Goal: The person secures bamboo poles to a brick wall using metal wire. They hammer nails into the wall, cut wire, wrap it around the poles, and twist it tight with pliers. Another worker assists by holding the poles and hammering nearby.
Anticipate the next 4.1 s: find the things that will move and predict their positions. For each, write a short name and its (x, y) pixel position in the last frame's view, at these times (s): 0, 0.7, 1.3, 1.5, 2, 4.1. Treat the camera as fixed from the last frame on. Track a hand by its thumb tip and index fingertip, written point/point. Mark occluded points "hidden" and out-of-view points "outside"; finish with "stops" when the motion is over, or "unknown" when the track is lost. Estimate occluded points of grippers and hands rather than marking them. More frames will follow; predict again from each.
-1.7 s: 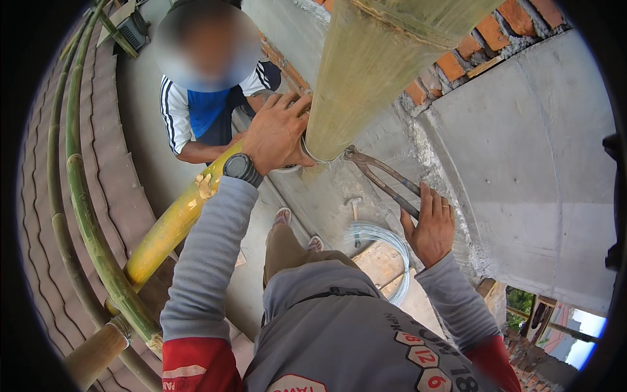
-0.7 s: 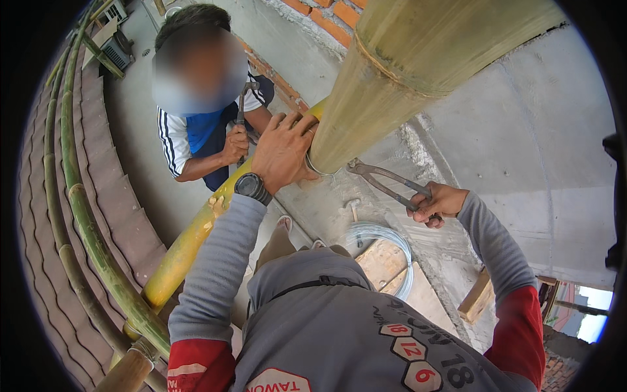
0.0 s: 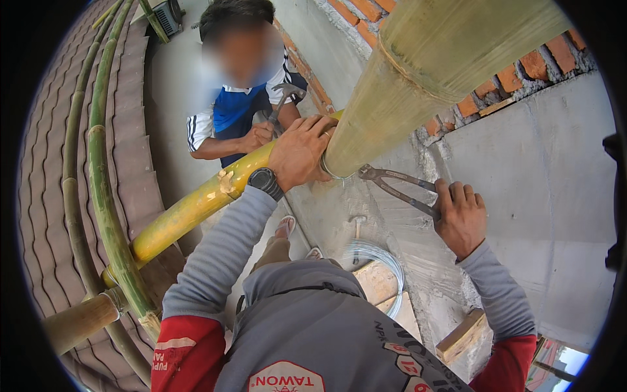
long steel pincers: (398, 187) (405, 181) (401, 190) (393, 207) (429, 263) (431, 353)
left hand: (327, 175)/(338, 129) (327, 172)/(339, 130) (330, 171)/(343, 125) (322, 176)/(327, 131) (337, 185)/(324, 128) (425, 334)/(430, 312)
right hand: (439, 209)/(441, 184) (446, 199)/(441, 183) (429, 217)/(428, 193) (409, 240)/(404, 231) (402, 282)/(410, 276) (416, 357)/(429, 336)

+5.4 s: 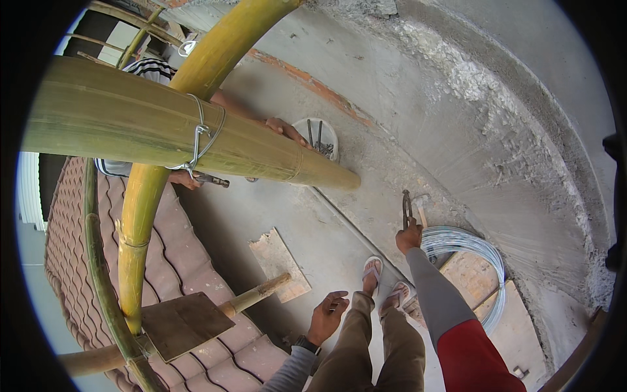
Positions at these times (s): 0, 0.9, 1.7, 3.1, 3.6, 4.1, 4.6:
long steel pincers: (407, 212) (396, 202) stops
length of tie wire: hidden hidden hidden (316, 286) (505, 382) hidden hidden
left hand: (345, 301)/(345, 295) (446, 252)/(448, 241) (448, 238)/(448, 236) (256, 306)/(258, 303) (304, 350)/(310, 332) outside unknown
right hand: (400, 231)/(411, 214) (503, 271)/(505, 270) (498, 270)/(504, 270) (504, 373)/(491, 361) unknown

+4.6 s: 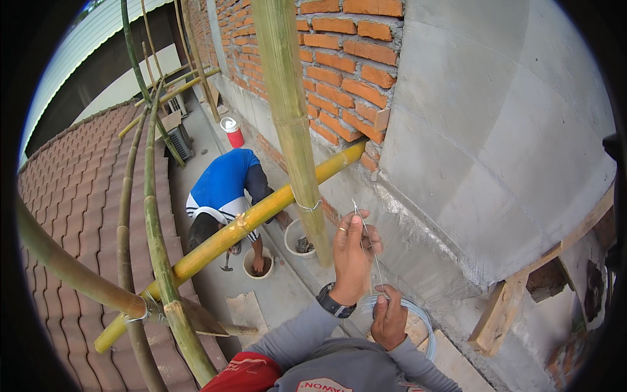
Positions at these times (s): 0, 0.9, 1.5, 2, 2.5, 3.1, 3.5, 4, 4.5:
length of tie wire: (375, 257) (322, 234) (312, 266) (382, 208) (301, 166) (319, 188) (301, 189) (324, 207) (316, 219)
left hand: (355, 217)/(365, 212) (274, 159)/(286, 157) (209, 190)/(220, 185) (329, 241)/(334, 240) (278, 200)/(267, 194) (299, 230)/(298, 227) (305, 226)/(312, 228) (307, 216)/(316, 220) (317, 215)/(322, 223)
right hand: (379, 298)/(380, 288) (339, 288)/(343, 298) (360, 311)/(365, 312) (393, 241)/(394, 240) (327, 168)/(331, 169) (342, 169)/(338, 174) (344, 212)/(344, 209) (332, 210)/(332, 207) (314, 228)/(313, 225)

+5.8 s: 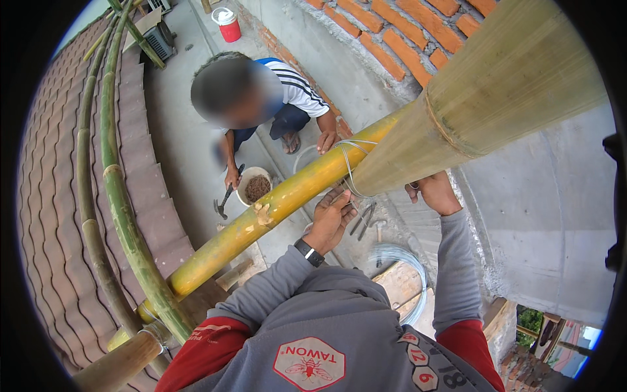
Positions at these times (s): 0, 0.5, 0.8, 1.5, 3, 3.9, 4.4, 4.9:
length of tie wire: (348, 162) (347, 173) (352, 166) (347, 175) (372, 191) (374, 189) (373, 189) (368, 189)
left hand: (348, 194)/(349, 190) (348, 196)/(353, 194) (358, 194)/(365, 196) (358, 194)/(366, 201) (346, 192)/(349, 197) (349, 197)/(350, 194) (356, 198)/(360, 202) (353, 197)/(359, 201)
right hand: (406, 167)/(401, 165) (404, 169)/(394, 164) (401, 186)/(400, 178) (379, 203)/(379, 199) (382, 202)/(373, 201) (382, 196)/(370, 204) (379, 202)/(366, 203) (368, 199)/(360, 201)

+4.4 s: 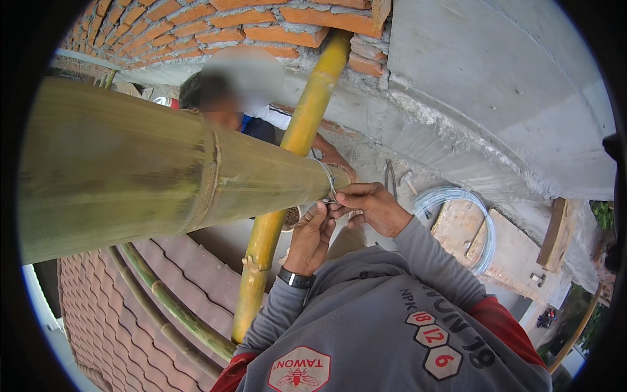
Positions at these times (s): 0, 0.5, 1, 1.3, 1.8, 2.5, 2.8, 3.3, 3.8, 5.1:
long steel pincers: (390, 177) (390, 177) (390, 177) (389, 181) (400, 181) (368, 217) (366, 219) (366, 222) (359, 231) (367, 238)
length of tie wire: (330, 183) (329, 183) (309, 191) (283, 204) (300, 188) (332, 183) (333, 183) (333, 186) (334, 186) (322, 194)
left hand: (319, 203)/(328, 202) (319, 201)/(329, 200) (316, 208)/(317, 209) (308, 216)/(311, 220) (312, 211)/(315, 211) (323, 201)/(322, 202) (324, 201)/(325, 204) (325, 202)/(325, 203) (320, 206)/(330, 206) (359, 195)/(367, 213)
right hand: (339, 194)/(333, 199) (332, 195)/(331, 198) (379, 208)/(383, 204) (385, 202)/(392, 198) (401, 198)/(398, 193) (411, 253)/(401, 225) (403, 252)/(400, 235) (400, 258)/(396, 239) (374, 283)/(376, 258) (392, 274)/(393, 271)

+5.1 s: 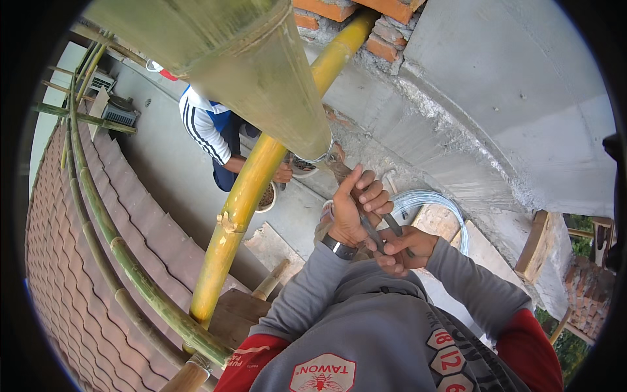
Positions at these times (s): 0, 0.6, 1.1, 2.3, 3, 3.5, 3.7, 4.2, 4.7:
long steel pincers: (364, 204) (378, 186) (377, 115) (389, 168) (406, 200) (463, 220) (452, 219) (441, 213) (407, 211)
length of tie wire: (315, 161) (298, 158) (276, 144) (292, 151) (318, 146) stops
left hand: (358, 163)/(362, 183) (370, 151)/(371, 174) (346, 99)/(361, 103) (375, 140)/(378, 162) (383, 179)/(402, 174) (441, 249)/(438, 253) (436, 249)/(428, 254) (435, 236)/(430, 244) (409, 238)/(407, 235)
right hand: (383, 250)/(381, 250) (409, 232)/(425, 233) (421, 116)/(423, 105) (443, 214)/(439, 201) (427, 219)/(423, 217) (474, 191)/(463, 204) (455, 192)/(454, 208) (443, 191)/(442, 211) (407, 198)/(410, 201)

